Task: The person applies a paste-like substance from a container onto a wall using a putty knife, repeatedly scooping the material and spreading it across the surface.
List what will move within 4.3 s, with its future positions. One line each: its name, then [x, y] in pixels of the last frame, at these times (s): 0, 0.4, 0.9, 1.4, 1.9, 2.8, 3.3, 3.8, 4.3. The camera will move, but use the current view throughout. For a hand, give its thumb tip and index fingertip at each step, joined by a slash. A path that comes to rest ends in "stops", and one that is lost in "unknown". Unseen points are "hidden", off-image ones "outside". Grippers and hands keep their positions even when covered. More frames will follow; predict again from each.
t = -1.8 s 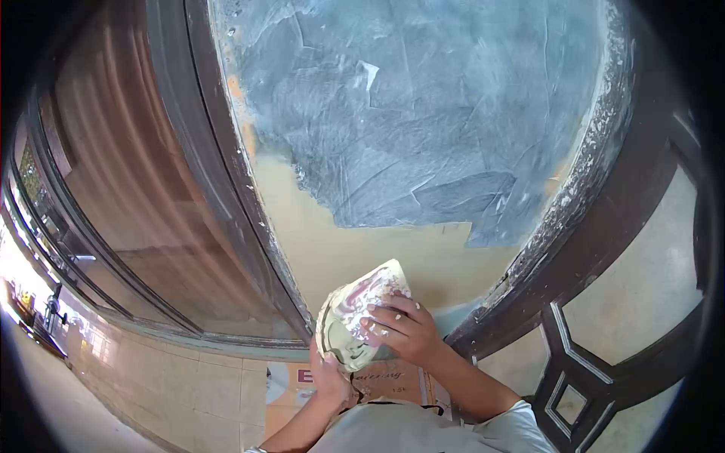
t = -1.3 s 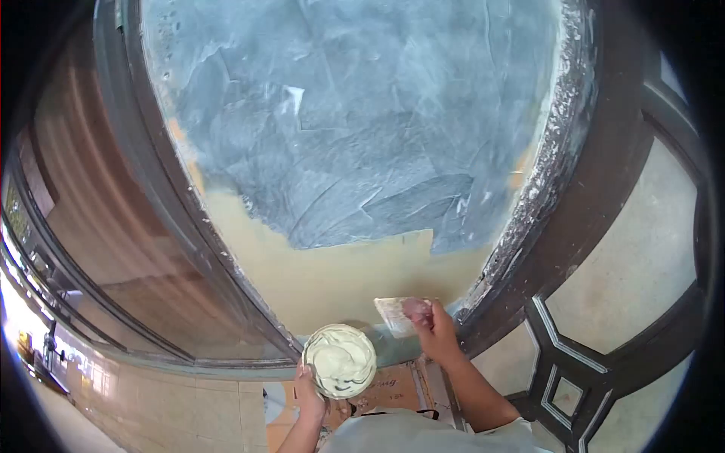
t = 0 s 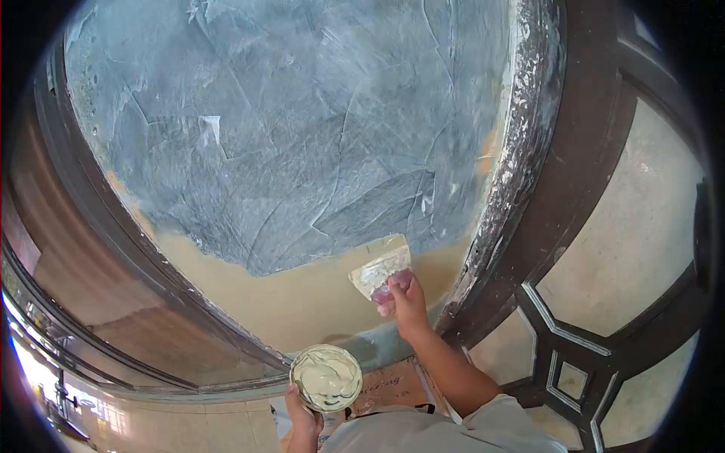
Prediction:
round tub of cream putty: [326, 379] [325, 372] [313, 381] [309, 389] [311, 393] [321, 388] [327, 390] [327, 394] [332, 391]
putty knife with reddish grip: [383, 277] [380, 275] [370, 299] [365, 316] [376, 318] [386, 288] [378, 266] [381, 284] [401, 292]
left hand: [292, 385]/[305, 369] [289, 377]/[302, 363] [279, 385]/[291, 371] [278, 391]/[287, 378] [280, 393]/[292, 381] [288, 393]/[299, 379] [293, 395]/[306, 380] [293, 398]/[304, 383] [299, 394]/[311, 380]
right hand: [391, 281]/[391, 276] [386, 280]/[388, 278] [374, 305]/[377, 302] [369, 321]/[372, 320] [382, 317]/[381, 319] [392, 291]/[391, 291] [385, 271]/[384, 271] [388, 284]/[386, 283] [407, 294]/[405, 296]

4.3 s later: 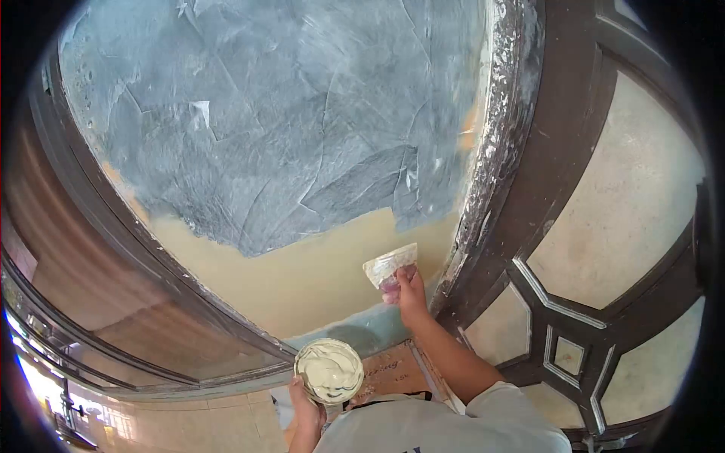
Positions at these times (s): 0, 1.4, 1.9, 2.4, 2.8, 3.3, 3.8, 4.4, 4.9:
round tub of cream putty: [328, 371] [356, 360] [375, 340] [402, 312] [418, 317] [383, 326] [357, 323] [339, 336] [326, 332]
putty knife with reddish grip: [392, 270] [432, 261] [434, 284] [456, 303] [452, 297] [453, 262] [418, 285] [381, 295] [350, 299]
left hand: [296, 377]/[307, 362] [324, 365]/[334, 352] [340, 345]/[353, 335] [365, 321]/[373, 306] [387, 326]/[388, 307] [346, 341]/[352, 322] [324, 345]/[323, 321] [311, 361]/[305, 333] [314, 362]/[304, 334]
right hand: [398, 271]/[397, 273] [436, 258]/[433, 263] [440, 288]/[439, 290] [461, 293]/[453, 292] [458, 287]/[453, 287] [470, 261]/[467, 250] [440, 306]/[433, 295] [394, 317]/[386, 308] [365, 320]/[352, 308]

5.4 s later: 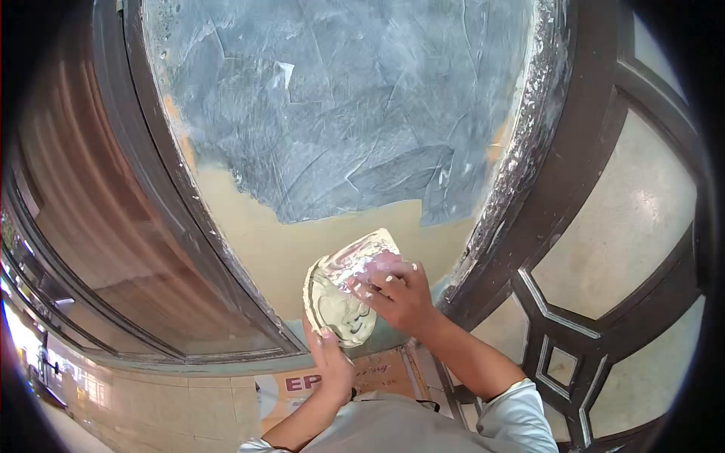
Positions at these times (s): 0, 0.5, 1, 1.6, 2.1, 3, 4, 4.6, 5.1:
round tub of cream putty: [339, 305] [328, 298] [347, 323] [361, 330] [374, 328] [399, 320] [364, 333] [373, 332] [389, 327]
putty knife with reddish grip: [364, 262] [344, 263] [423, 281] [446, 281] [435, 264] [446, 255] [421, 248] [435, 266] [448, 263]
left hand: [323, 327]/[312, 301] [309, 310]/[306, 287] [319, 322]/[327, 308] [332, 329]/[341, 323] [349, 328]/[354, 320] [370, 317]/[377, 312] [333, 328]/[344, 322] [345, 327]/[359, 323] [358, 322]/[370, 318]
right hand: [369, 295]/[356, 284] [349, 296]/[340, 291] [431, 285]/[438, 281] [456, 284]/[452, 286] [447, 263]/[441, 267] [455, 254]/[449, 257] [429, 247]/[425, 252] [443, 265]/[440, 269] [454, 263]/[450, 267]

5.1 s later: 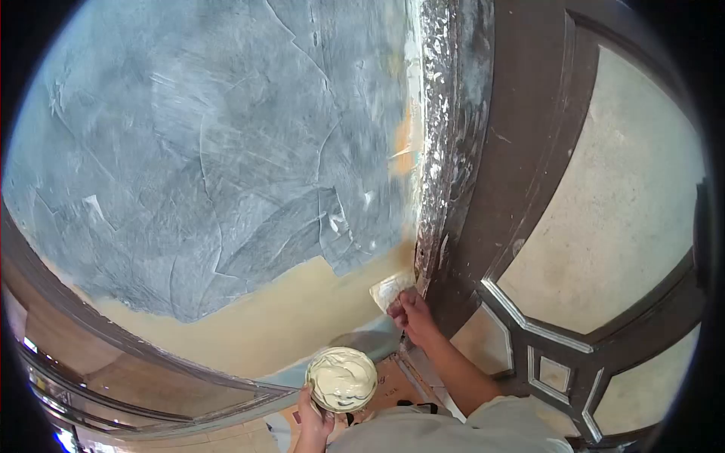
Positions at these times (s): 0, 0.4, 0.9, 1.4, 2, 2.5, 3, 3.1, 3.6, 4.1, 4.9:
round tub of cream putty: [342, 381] [349, 375] [331, 394] [309, 406] [281, 415] [258, 424] [247, 429] [244, 430] [236, 433] [243, 429] [252, 425]
putty knife with reddish grip: [394, 293] [385, 293] [342, 299] [311, 303] [289, 318] [304, 372] [183, 353] [165, 344] [262, 389] [182, 350] [165, 363]
left hand: [307, 384]/[321, 374] [315, 381]/[328, 370] [299, 403]/[310, 391] [279, 413]/[290, 401] [253, 420]/[265, 408] [234, 429]/[242, 418] [225, 434]/[232, 423] [223, 435]/[230, 424] [216, 439]/[224, 428] [221, 434]/[230, 424] [232, 430]/[239, 420]
right hand: [400, 293]/[398, 296] [391, 295]/[389, 296] [347, 306]/[348, 303] [320, 312]/[319, 307] [299, 329]/[299, 326] [309, 377]/[312, 376] [185, 363]/[189, 355] [169, 356]/[174, 348] [267, 393]/[268, 392] [189, 359]/[193, 355] [175, 364]/[169, 359]

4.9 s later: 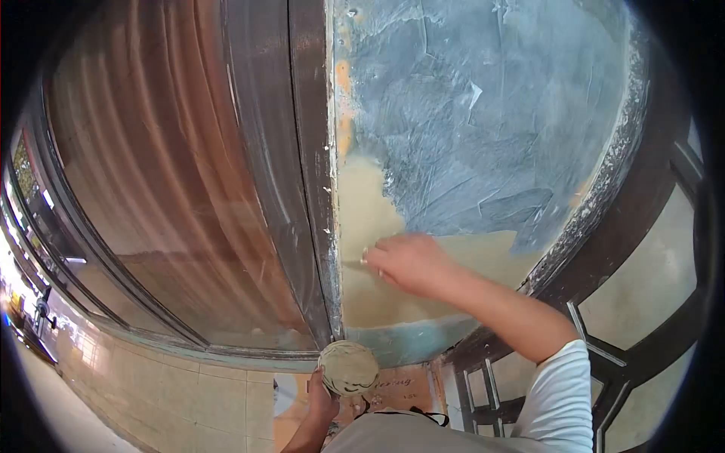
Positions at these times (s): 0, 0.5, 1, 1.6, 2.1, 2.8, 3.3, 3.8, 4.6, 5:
round tub of cream putty: [348, 368] [343, 373] [344, 370] [347, 369] [345, 369] [339, 347] [342, 335] [351, 340] [378, 354] [390, 345]
putty knife with reddish grip: [366, 262] [355, 278] [354, 249] [375, 168] [373, 153] [389, 306] [377, 309] [375, 309] [410, 324] [420, 318]
left hand: [321, 369]/[332, 360] [315, 375]/[323, 366] [317, 371]/[327, 362] [319, 368]/[329, 359] [318, 369]/[329, 359] [301, 357]/[313, 340] [317, 354]/[317, 328] [325, 359]/[324, 338] [348, 355]/[354, 344] [364, 349]/[364, 334]
right hand: [383, 267]/[379, 259] [375, 271]/[371, 261] [380, 246]/[375, 233] [390, 158]/[392, 143] [390, 139]/[398, 127] [402, 306]/[397, 296] [397, 329]/[380, 318] [382, 340]/[369, 328] [421, 348]/[408, 340] [431, 343]/[417, 333]

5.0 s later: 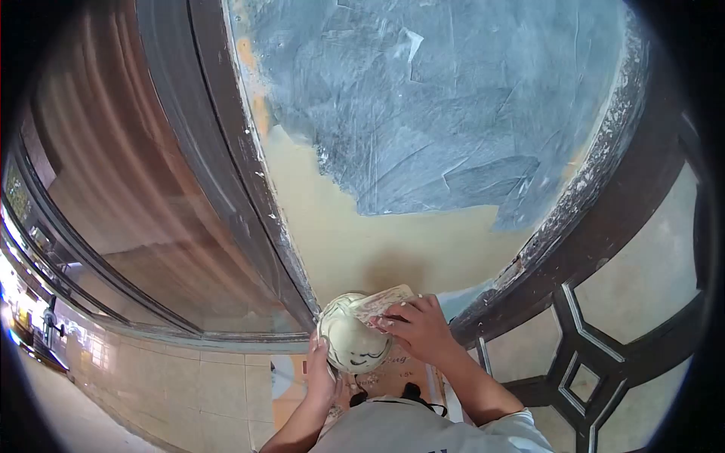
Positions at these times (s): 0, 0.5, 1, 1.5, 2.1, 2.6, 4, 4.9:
round tub of cream putty: [353, 334] [379, 328] [407, 332] [415, 331] [432, 324] [441, 321] [421, 328] [416, 337]
putty knife with reddish grip: [382, 306] [404, 293] [464, 281] [506, 269] [489, 279] [504, 255] [487, 255] [457, 291]
left hand: [323, 338]/[327, 321] [355, 338]/[357, 319] [378, 334]/[385, 321] [382, 331]/[391, 322] [407, 323]/[410, 315] [419, 321]/[422, 314] [389, 327]/[398, 320] [388, 336]/[396, 327]
right hand: [396, 333]/[377, 323] [405, 326]/[392, 316] [478, 287]/[478, 279] [514, 268]/[507, 272] [498, 279]/[493, 284] [514, 257]/[506, 259] [493, 258]/[489, 260] [460, 293]/[459, 294]

